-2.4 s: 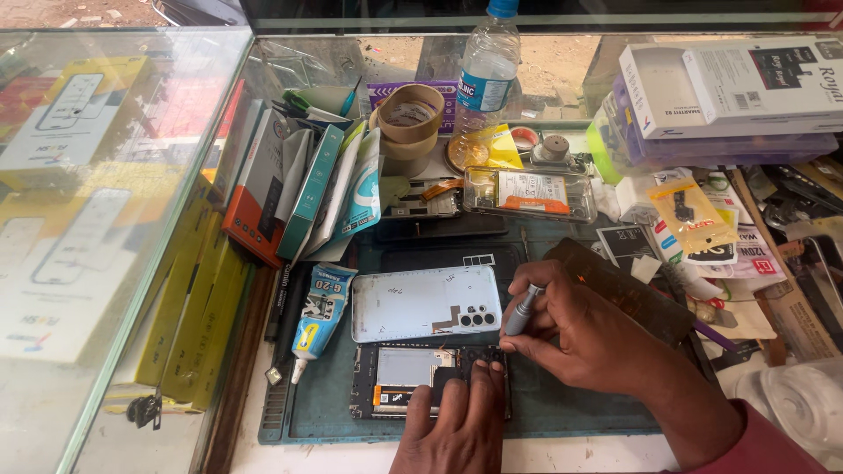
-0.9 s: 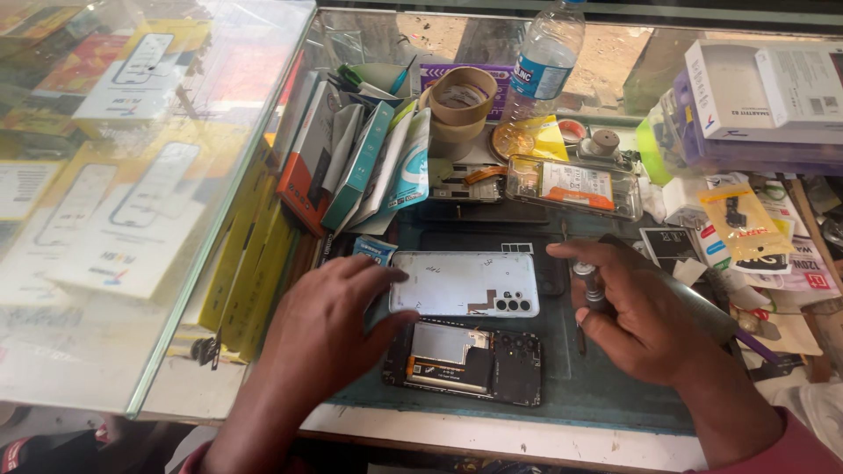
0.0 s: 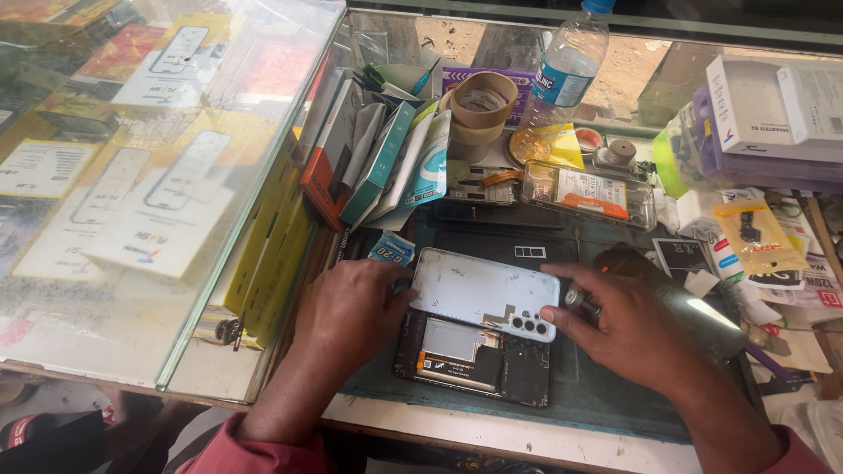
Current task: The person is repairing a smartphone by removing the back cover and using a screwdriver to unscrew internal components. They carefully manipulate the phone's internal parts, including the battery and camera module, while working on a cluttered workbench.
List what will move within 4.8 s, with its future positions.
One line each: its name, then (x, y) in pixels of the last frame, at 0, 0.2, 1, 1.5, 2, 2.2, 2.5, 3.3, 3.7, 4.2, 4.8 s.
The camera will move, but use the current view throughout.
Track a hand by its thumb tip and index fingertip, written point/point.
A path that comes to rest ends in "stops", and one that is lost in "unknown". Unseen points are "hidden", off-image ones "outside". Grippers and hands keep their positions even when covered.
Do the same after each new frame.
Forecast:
gray precision screwdriver: (580, 302) (580, 305) (587, 298) (601, 281) (587, 285) (588, 289) (593, 294) (580, 295) stops
light blue phone back cover: (485, 295) (487, 301) (484, 298) (484, 297) (484, 297) (484, 297) (484, 297) (484, 297) (489, 298) (505, 304) (508, 297)
left hand: (411, 295)/(406, 280) (413, 297)/(408, 280) (399, 286)/(406, 278) (393, 276)/(401, 269) (407, 291)/(390, 289) (406, 304)/(386, 296) (405, 316)/(389, 308) (401, 273)/(395, 275) (400, 307)/(404, 295) (412, 312)/(419, 286) (435, 283)/(418, 284)
right hand: (541, 315)/(543, 264) (543, 316)/(545, 276) (553, 309)/(547, 265) (586, 288)/(572, 247) (570, 289)/(582, 279) (567, 293)/(582, 281) (576, 297)/(575, 303) (564, 303)/(576, 289) (551, 308)/(556, 263) (555, 308)/(561, 285) (570, 304)/(576, 285)

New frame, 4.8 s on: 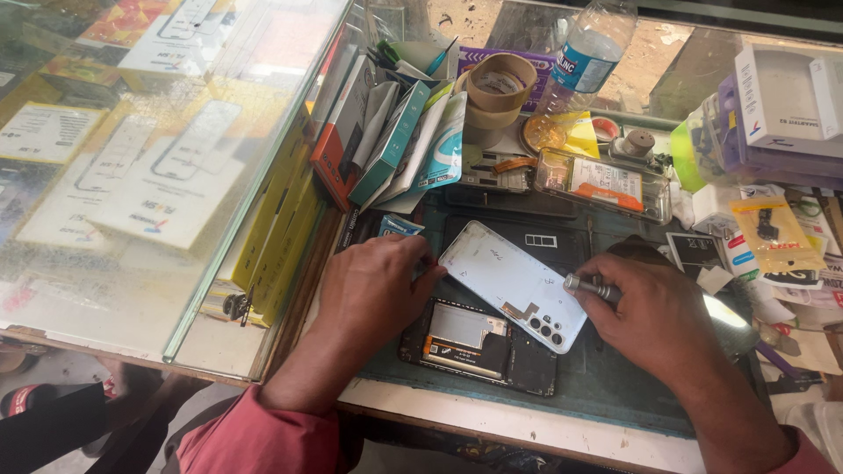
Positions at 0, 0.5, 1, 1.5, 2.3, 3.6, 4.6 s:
gray precision screwdriver: (593, 287) (593, 264) (574, 258) (582, 254) (618, 255) (520, 276) (522, 279)
light blue phone back cover: (514, 286) (514, 285) (514, 285) (514, 283) (553, 280) (559, 270) (559, 270)
opened black smartphone body: (479, 348) (482, 345) (509, 354) (512, 355) (537, 352) stops
left hand: (442, 268)/(424, 268) (403, 359)/(418, 288) (427, 375)/(427, 316) (435, 387)/(445, 306) (465, 370)/(477, 304) (439, 375)/(455, 301) (439, 378)/(458, 302)
right hand: (577, 295)/(584, 276) (581, 276)/(590, 256) (560, 283)/(561, 251) (557, 267)/(564, 251) (591, 265)/(605, 256) (520, 294)/(527, 231) (521, 298)/(523, 241)

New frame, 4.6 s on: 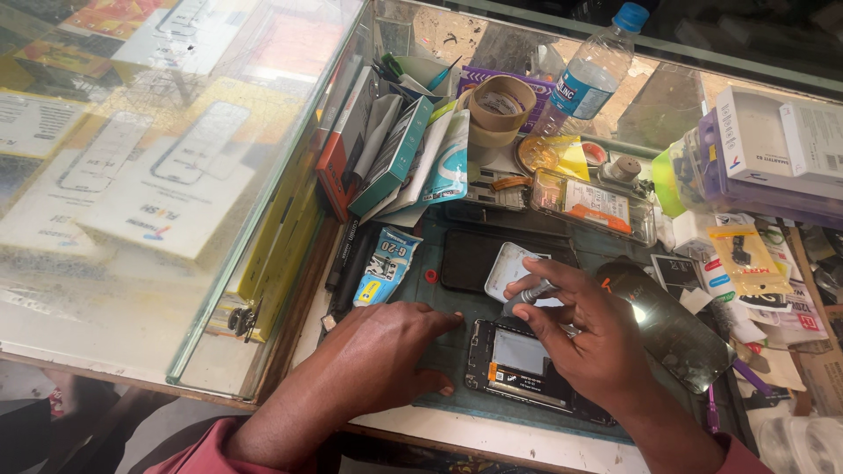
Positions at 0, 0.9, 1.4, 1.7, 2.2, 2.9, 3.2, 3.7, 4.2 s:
left hand: (442, 394)/(460, 317) (446, 397)/(466, 340) (462, 408)/(463, 339) (458, 402)/(459, 351) (454, 401)/(459, 349) (447, 376)/(467, 346) (444, 379)/(464, 351) (438, 383)/(457, 344) (441, 387)/(459, 351)
right hand: (524, 315)/(530, 259) (508, 321)/(520, 274) (498, 322)/(512, 264) (496, 329)/(504, 266) (508, 309)/(514, 252) (519, 310)/(517, 251) (516, 324)/(506, 262) (500, 316)/(508, 247) (526, 322)/(510, 254)

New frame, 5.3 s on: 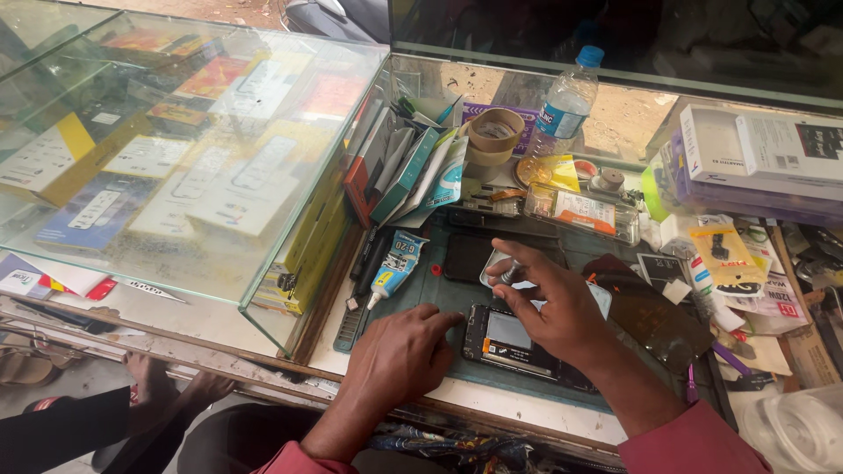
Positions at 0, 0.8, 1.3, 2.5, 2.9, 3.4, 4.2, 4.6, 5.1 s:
gray precision screwdriver: (508, 276) (530, 265) (525, 268) (495, 274) stops
left hand: (439, 345)/(455, 321) (488, 305)/(482, 301) (448, 300)/(441, 296) (463, 326)/(447, 322) (464, 330)/(450, 319) stops
right hand: (498, 292)/(495, 239) (517, 280)/(525, 227) (512, 282)/(520, 230) (487, 289)/(484, 240) (480, 291)/(477, 246) (482, 291)/(471, 249) (486, 286)/(475, 233) (508, 282)/(473, 237) (508, 286)/(473, 236)

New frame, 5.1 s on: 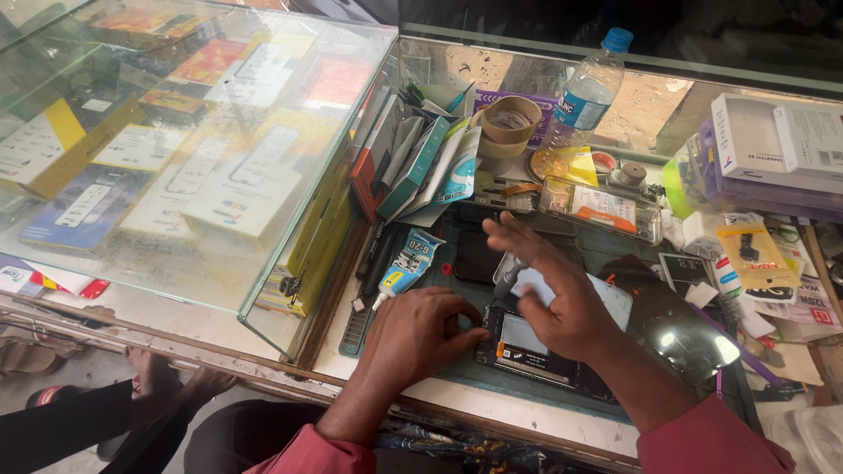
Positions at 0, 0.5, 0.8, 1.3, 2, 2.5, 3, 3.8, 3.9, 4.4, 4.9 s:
gray precision screwdriver: (507, 280) (511, 280) (515, 277) (525, 278) (515, 298) (509, 311) (508, 317) (502, 322) (511, 318) (508, 322) (507, 324)
left hand: (483, 339)/(469, 325) (484, 341)/(466, 325) (481, 331)/(472, 312) (462, 307)/(461, 298) (462, 310)/(458, 303) (471, 330)/(453, 327) stops
right hand: (527, 292)/(491, 239) (514, 298)/(494, 235) (514, 296)/(506, 236) (513, 295)/(513, 235) (503, 318)/(495, 262) (497, 335)/(483, 283) (496, 345)/(490, 297) (504, 343)/(480, 299) (496, 336)/(481, 289) (496, 345)/(473, 285) (493, 352)/(476, 280)

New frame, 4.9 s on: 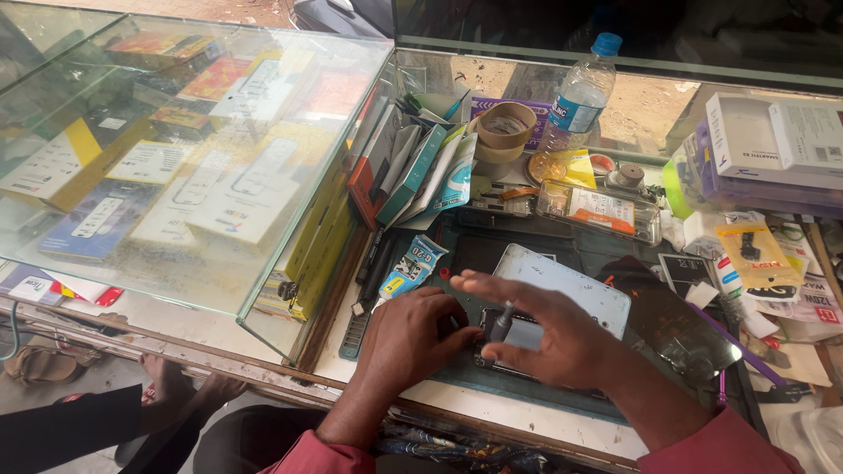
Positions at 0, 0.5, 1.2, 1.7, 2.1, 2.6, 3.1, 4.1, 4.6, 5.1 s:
gray precision screwdriver: (501, 325) (500, 327) (499, 326) (500, 315) (508, 306) (527, 286) (526, 286) (492, 324) stops
left hand: (474, 336)/(453, 332) (476, 336)/(455, 330) (474, 336)/(456, 329) (471, 335)/(452, 334) (470, 335)/(466, 328) (486, 360)/(486, 352) (469, 313)/(461, 311) (462, 325)/(452, 314) (463, 326)/(454, 315) (472, 329)/(452, 318)
right hand: (488, 353)/(468, 283) (495, 350)/(467, 293) (501, 350)/(471, 299) (496, 343)/(477, 280) (508, 327)/(490, 266) (523, 303)/(522, 241) (518, 306)/(519, 244) (486, 347)/(468, 294) (485, 345)/(472, 294) (480, 360)/(473, 305)

